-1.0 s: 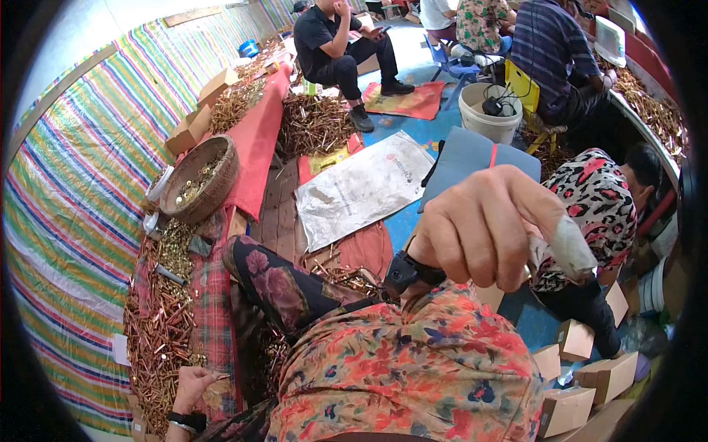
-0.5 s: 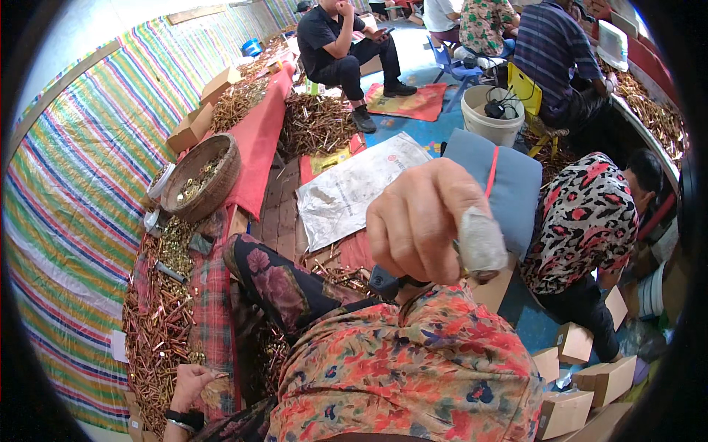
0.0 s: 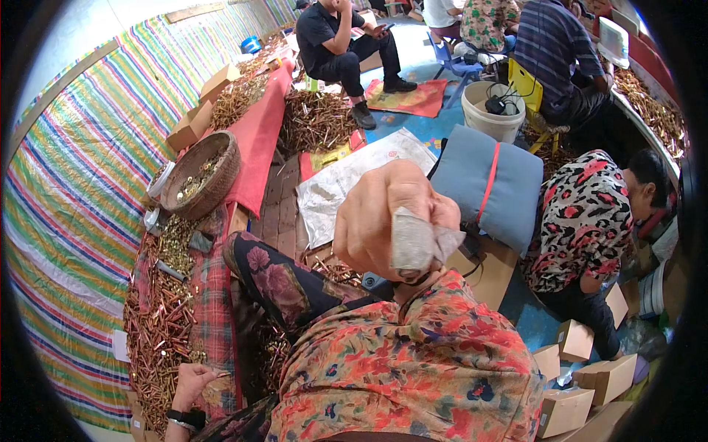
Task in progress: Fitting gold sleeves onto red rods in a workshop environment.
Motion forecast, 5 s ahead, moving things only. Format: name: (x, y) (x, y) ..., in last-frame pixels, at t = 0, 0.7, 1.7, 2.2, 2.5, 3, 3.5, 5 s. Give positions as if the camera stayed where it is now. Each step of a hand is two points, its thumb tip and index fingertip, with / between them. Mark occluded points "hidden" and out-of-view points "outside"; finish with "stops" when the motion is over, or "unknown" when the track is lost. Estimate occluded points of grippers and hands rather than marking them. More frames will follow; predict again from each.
red-gold metal rod: (221, 375) (221, 375) (226, 374) (223, 375) (222, 374) (224, 373) (229, 372) (178, 342)
small gold sleeve nut: hidden (473, 246) (466, 256) (449, 256) (425, 255) (387, 256) (275, 249) hidden
left hand: (213, 377)/(212, 378) (214, 376)/(212, 378) (214, 375)/(212, 377) (215, 375)/(212, 376) (215, 376)/(213, 375) (217, 376)/(215, 376) (221, 375)/(218, 374) (172, 347)/(175, 352)
right hand: (454, 261)/(411, 270) (498, 234)/(502, 254) (513, 230)/(490, 257) (490, 230)/(469, 253) (467, 225)/(442, 247) (417, 234)/(393, 238) (314, 248)/(249, 235) (178, 323)/(172, 322)

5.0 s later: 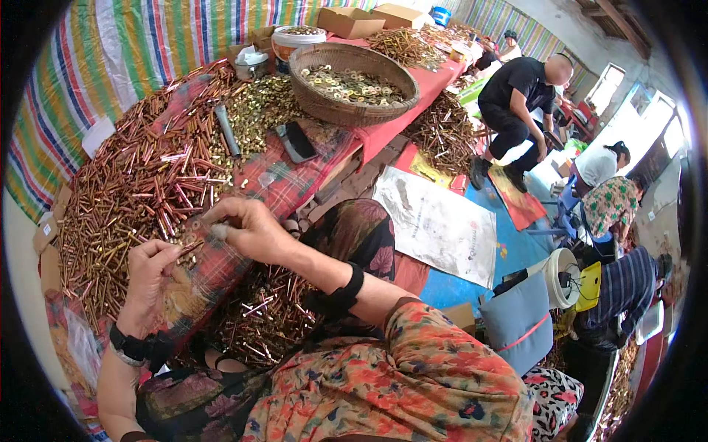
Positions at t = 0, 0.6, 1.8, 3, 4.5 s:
red-gold metal rod: (189, 250) (180, 254) (181, 262) (151, 275) (176, 378)
left hand: (176, 249)/(176, 257) (168, 255)/(168, 261) (168, 266)/(168, 274) (139, 280)/(143, 286) (163, 356)/(165, 358)
right hand: (214, 232)/(206, 224) (193, 240)/(186, 234) (194, 260)/(185, 250) (156, 267)/(160, 278) (164, 287)/(175, 285)

